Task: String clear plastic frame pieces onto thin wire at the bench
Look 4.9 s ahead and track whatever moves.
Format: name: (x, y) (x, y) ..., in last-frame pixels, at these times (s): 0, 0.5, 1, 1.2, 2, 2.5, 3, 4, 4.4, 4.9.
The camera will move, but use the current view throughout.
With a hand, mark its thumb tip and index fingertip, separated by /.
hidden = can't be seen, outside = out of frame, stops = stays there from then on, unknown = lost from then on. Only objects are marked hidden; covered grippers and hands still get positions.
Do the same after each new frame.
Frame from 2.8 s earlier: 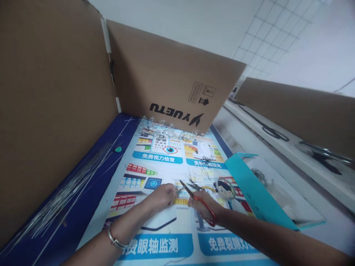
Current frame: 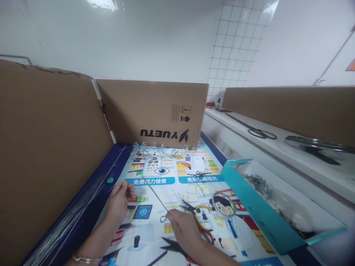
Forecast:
long thin silver wire: hidden (155, 204) (148, 209) (150, 208) (150, 206) (146, 190) (144, 188) hidden hidden (139, 201)
left hand: (130, 182)/(130, 185) (155, 197)/(157, 203) (155, 197)/(154, 203) (155, 199)/(155, 205) (154, 200)/(155, 206) (145, 197)/(144, 204) (142, 195)/(142, 195) (175, 199)/(175, 203) (169, 206)/(171, 209) (170, 215)/(169, 216)

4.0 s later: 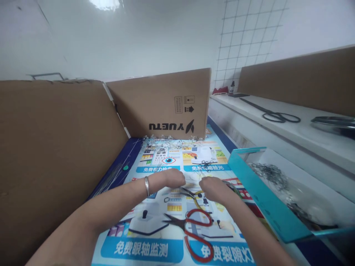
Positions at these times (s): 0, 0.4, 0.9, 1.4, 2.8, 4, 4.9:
short silver wire piece: hidden hidden (173, 195) (167, 195) (165, 196) (163, 204) (162, 202)
left hand: (178, 184)/(178, 188) (172, 190)/(173, 192) (170, 196)/(169, 196) (165, 197)/(170, 202) (166, 200)/(172, 202) (160, 210)/(158, 217) (158, 209)/(162, 213)
right hand: (209, 189)/(205, 190) (213, 187)/(207, 188) (182, 194)/(179, 195) (171, 199)/(170, 201) (163, 199)/(163, 196) (146, 176)/(148, 179) (168, 156)/(168, 153)

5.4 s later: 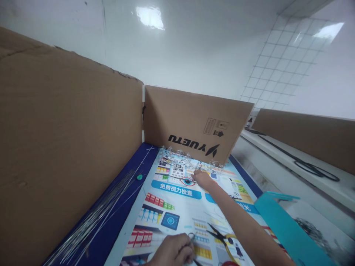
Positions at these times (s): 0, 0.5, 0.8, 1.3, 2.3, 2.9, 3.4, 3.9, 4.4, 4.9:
short silver wire piece: (192, 239) (193, 238) (192, 239) (190, 236) (189, 239) (183, 226) (188, 238) (183, 219) (186, 222) (185, 232)
left hand: (189, 247)/(194, 261) (189, 249)/(193, 261) (188, 247)/(193, 261) (190, 239)/(191, 250) (191, 245)/(193, 256) (181, 225)/(185, 229) (188, 243)/(191, 246) (183, 232)/(182, 236) (188, 238)/(186, 238) (185, 238)/(185, 240)
right hand: (195, 181)/(195, 178) (189, 176)/(189, 172) (190, 175)/(190, 172) (246, 214)/(243, 213) (192, 243)/(184, 237) (188, 251)/(184, 257) (191, 240)/(191, 246) (191, 241)/(191, 238) (228, 206)/(224, 208) (218, 203)/(213, 203)

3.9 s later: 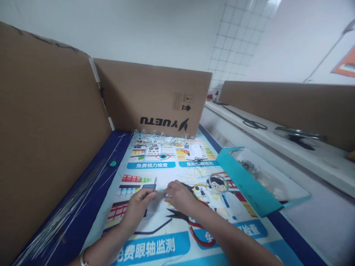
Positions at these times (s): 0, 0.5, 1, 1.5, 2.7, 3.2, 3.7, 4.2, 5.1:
short silver wire piece: (155, 185) (158, 186) (158, 193) (159, 197) (161, 199) (160, 196) (160, 196) (159, 202) (160, 200)
left hand: (156, 193)/(156, 196) (160, 196)/(159, 197) (159, 197)/(159, 199) (160, 203)/(160, 206) (161, 200)/(163, 201) (162, 200)/(161, 201) (162, 201)/(161, 207) (162, 206)/(163, 207) (162, 205)/(157, 210)
right hand: (166, 198)/(166, 196) (194, 166)/(192, 168) (185, 165)/(182, 166) (162, 195)/(159, 199) (158, 204)/(163, 212) (161, 196)/(163, 203) (161, 195)/(164, 200) (159, 203)/(158, 205) (194, 173)/(200, 169)

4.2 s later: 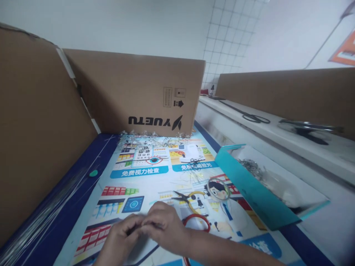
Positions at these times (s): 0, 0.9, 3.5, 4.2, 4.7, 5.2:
short silver wire piece: (142, 224) (145, 219) (148, 213) (143, 209) (145, 210) (145, 211)
left hand: (147, 228)/(148, 230) (147, 226)/(142, 234) (146, 225)/(147, 225) (145, 220)/(141, 225) stops
right hand: (140, 227)/(141, 229) (189, 178)/(196, 172) (200, 177)/(196, 178) (192, 177)/(192, 178) (186, 181)/(185, 182) (194, 181)/(195, 186)

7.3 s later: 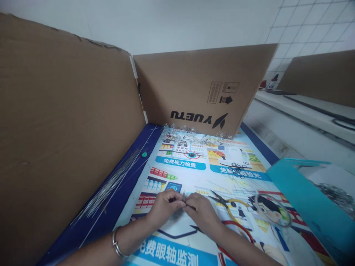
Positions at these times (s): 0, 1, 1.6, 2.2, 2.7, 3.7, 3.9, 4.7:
short silver wire piece: (186, 202) (185, 202) (195, 186) (193, 185) (224, 180) hidden hidden hidden
left hand: (184, 203)/(183, 205) (183, 202)/(182, 205) (182, 201)/(182, 204) (184, 204)/(184, 213) (183, 200)/(185, 206) stops
right hand: (184, 205)/(187, 215) (184, 206)/(190, 217) (197, 191)/(198, 198) (201, 188)/(202, 192) (235, 185)/(235, 185) (217, 184)/(212, 184) (215, 183)/(211, 182) (203, 184)/(205, 182)

